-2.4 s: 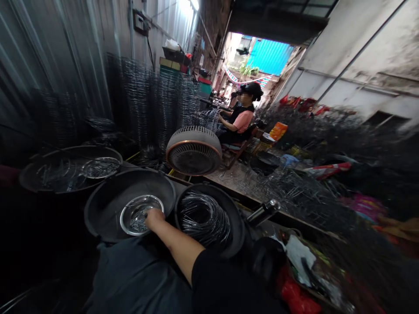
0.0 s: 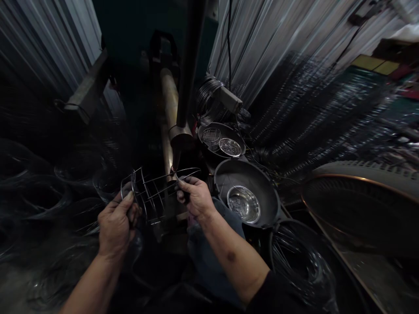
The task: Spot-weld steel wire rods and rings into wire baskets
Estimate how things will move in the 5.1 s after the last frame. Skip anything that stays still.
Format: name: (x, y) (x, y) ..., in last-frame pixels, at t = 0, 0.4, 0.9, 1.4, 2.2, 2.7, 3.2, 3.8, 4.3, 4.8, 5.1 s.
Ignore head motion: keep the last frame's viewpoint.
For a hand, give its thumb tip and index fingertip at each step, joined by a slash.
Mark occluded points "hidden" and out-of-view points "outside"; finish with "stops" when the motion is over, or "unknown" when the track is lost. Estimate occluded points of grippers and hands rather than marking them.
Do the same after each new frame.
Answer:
wire basket with long handle loop: (152, 195) (150, 193) (149, 194) (146, 191) (147, 229) (159, 262) (161, 255) (161, 225) (146, 224) (156, 222) (153, 219)
short wire crosspiece: hidden hidden hidden hidden hidden hidden hidden hidden (234, 217) (205, 209) (186, 198)
left hand: (136, 191)/(133, 187) (135, 189)/(132, 188) (135, 189)/(133, 188) (132, 184)/(129, 186) (130, 231)/(135, 213) outside/(162, 298) (166, 290)/(172, 260) (145, 229)/(138, 217) (132, 229)/(136, 230) (141, 227)/(139, 216) (134, 225)/(131, 216)
right hand: (178, 180)/(181, 181) (177, 178)/(181, 180) (177, 177)/(181, 180) (182, 166)/(186, 169) (162, 258)/(162, 241) (221, 200)/(219, 197) (242, 212)/(244, 214) (193, 222)/(193, 220) (236, 221)/(235, 216) (210, 214)/(208, 213) (189, 204)/(190, 205)

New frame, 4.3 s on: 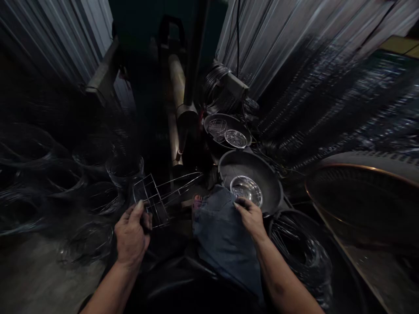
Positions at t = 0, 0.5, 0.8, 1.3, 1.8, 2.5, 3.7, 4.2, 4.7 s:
wire basket with long handle loop: (155, 199) (163, 197) (160, 193) (157, 182) (155, 173) (154, 175) outside hidden hidden
short wire crosspiece: (234, 201) (207, 188) (190, 176) (185, 169) (182, 157) (182, 157) hidden hidden hidden
left hand: (142, 201)/(146, 204) (151, 199)/(149, 192) (145, 196)/(141, 191) (143, 186)/(141, 181) (142, 172)/(141, 170) (141, 168)/(140, 165) outside unknown
right hand: (236, 204)/(236, 200) (211, 192)/(210, 193) (192, 181)/(193, 184) (186, 172)/(189, 176) (182, 158)/(185, 161) (189, 152)/(193, 157) unknown

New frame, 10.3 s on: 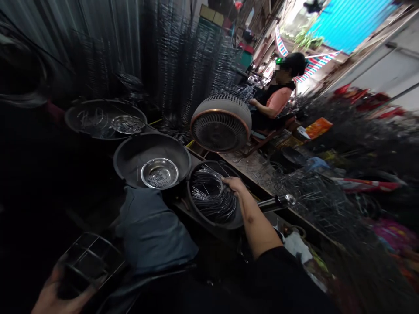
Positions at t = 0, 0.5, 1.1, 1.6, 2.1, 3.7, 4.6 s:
round wire basket frame: hidden (52, 287) outside outside outside hidden outside
long bent wire rod: (208, 177) (214, 182) (69, 184) (9, 192) outside (9, 181) outside
right hand: (221, 177)/(223, 182) (227, 181)/(232, 183) (75, 175)/(95, 171) (19, 185)/(43, 180) (7, 182)/(32, 177) (10, 173)/(33, 168) outside/(19, 181)

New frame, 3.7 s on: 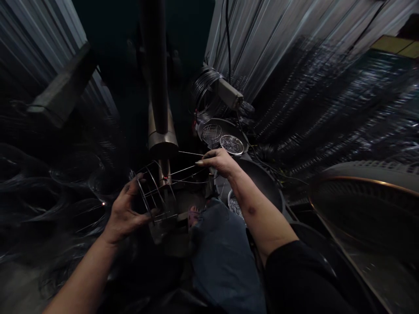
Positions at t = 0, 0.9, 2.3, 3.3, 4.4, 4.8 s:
round wire basket frame: hidden (152, 191) (152, 187) (158, 277) (148, 229) (154, 214)
long bent wire rod: (191, 167) (186, 171) (184, 169) (187, 240) (182, 192) (187, 185)
right hand: (196, 163)/(200, 163) (193, 172)/(196, 171) (189, 165)/(195, 163) (169, 266)/(172, 260) (174, 190)/(177, 191) (176, 183)/(183, 185)

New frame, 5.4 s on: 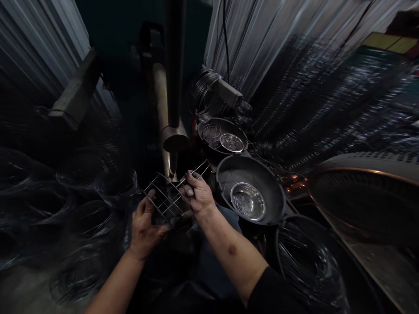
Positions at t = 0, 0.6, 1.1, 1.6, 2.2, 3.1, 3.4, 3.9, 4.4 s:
round wire basket frame: (163, 198) (162, 191) (162, 187) (162, 186) (161, 189) (162, 185) (162, 184) (159, 182) (159, 187)
long bent wire rod: (194, 175) (193, 168) (193, 165) (194, 164) (192, 164) (188, 156) (189, 155) (191, 153) (190, 157)
left hand: (172, 218)/(153, 190) (169, 206)/(150, 180) (169, 202)/(150, 175) (170, 202)/(151, 175) (169, 205)/(148, 179) (165, 199)/(150, 175) stops
right hand: (185, 170)/(190, 175) (182, 163)/(187, 167) (181, 161)/(186, 163) (182, 160)/(187, 164) (190, 165)/(193, 169) (179, 161)/(185, 163) (178, 160)/(184, 161) (179, 160)/(183, 161) (179, 166)/(184, 166)

